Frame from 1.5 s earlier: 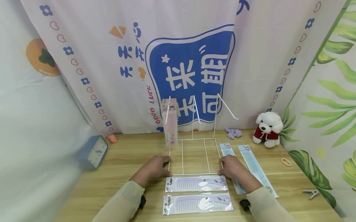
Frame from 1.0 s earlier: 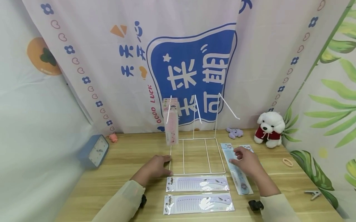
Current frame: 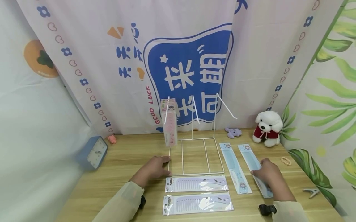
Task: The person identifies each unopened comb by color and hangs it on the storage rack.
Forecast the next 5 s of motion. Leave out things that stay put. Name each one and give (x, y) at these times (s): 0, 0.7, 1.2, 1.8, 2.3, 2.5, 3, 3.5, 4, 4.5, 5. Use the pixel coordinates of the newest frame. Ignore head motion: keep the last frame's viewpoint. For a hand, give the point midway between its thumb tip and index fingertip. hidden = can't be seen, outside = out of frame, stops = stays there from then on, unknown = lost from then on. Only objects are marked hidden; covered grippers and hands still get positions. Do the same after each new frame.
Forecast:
packaged blue comb: (254, 168) (257, 159) (256, 143) (222, 146) (202, 152) (202, 152) (203, 151) (199, 136) (195, 124) (193, 120) (193, 120)
right hand: (252, 168) (255, 155) (253, 147) (223, 152) (203, 155) (203, 154) (204, 153) (200, 139) (196, 126) (193, 123) (192, 122)

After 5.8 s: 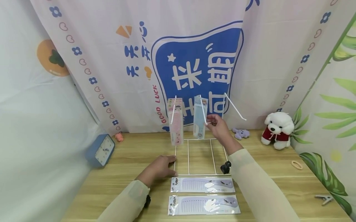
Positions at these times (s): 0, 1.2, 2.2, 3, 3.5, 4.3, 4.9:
packaged blue comb: hidden (242, 170) (246, 169) (250, 155) (255, 144) (224, 151) (208, 150)
right hand: (202, 121) (238, 163) (243, 172) (250, 154) (252, 150) (225, 158) (210, 158)

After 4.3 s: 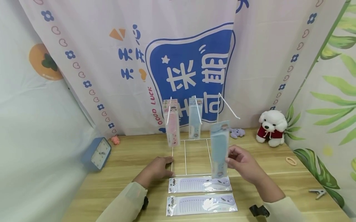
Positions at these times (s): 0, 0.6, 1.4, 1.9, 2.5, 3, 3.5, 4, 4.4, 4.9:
packaged blue comb: (220, 150) (204, 150) (203, 143) (199, 129) (197, 124) (197, 122) stops
right hand: (220, 157) (206, 157) (204, 150) (199, 135) (198, 130) (196, 129) (197, 129) (198, 128) (201, 134) (205, 170)

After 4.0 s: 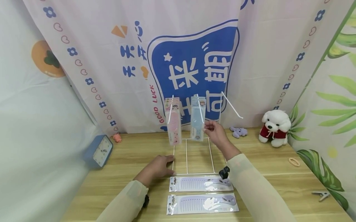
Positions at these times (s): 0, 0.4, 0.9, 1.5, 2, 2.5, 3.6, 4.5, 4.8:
packaged purple comb: (202, 204) (202, 204) (202, 204) (202, 204) (201, 204) (201, 205) (200, 200) (235, 151) (240, 146)
right hand: (200, 127) (203, 133) (207, 170) (207, 204) (207, 204) (208, 205) (207, 196) (232, 160) (236, 156)

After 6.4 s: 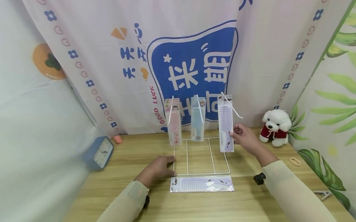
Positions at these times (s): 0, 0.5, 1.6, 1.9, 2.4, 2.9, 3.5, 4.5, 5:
packaged purple comb: (226, 123) (224, 119) (221, 116) stops
packaged purple comb: (202, 184) (202, 184) (202, 184) (202, 184) (202, 184) (201, 184) (203, 190) (208, 197) (209, 170)
right hand: (225, 132) (222, 128) (221, 124) (223, 124) (208, 166) (207, 183) (210, 189) (215, 193) (219, 174)

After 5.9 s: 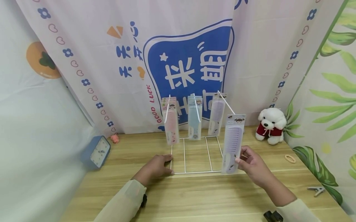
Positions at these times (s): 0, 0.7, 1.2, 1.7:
packaged purple comb: (233, 144) (233, 142) (227, 131) (223, 123)
right hand: (230, 156) (231, 155) (228, 139) (223, 131)

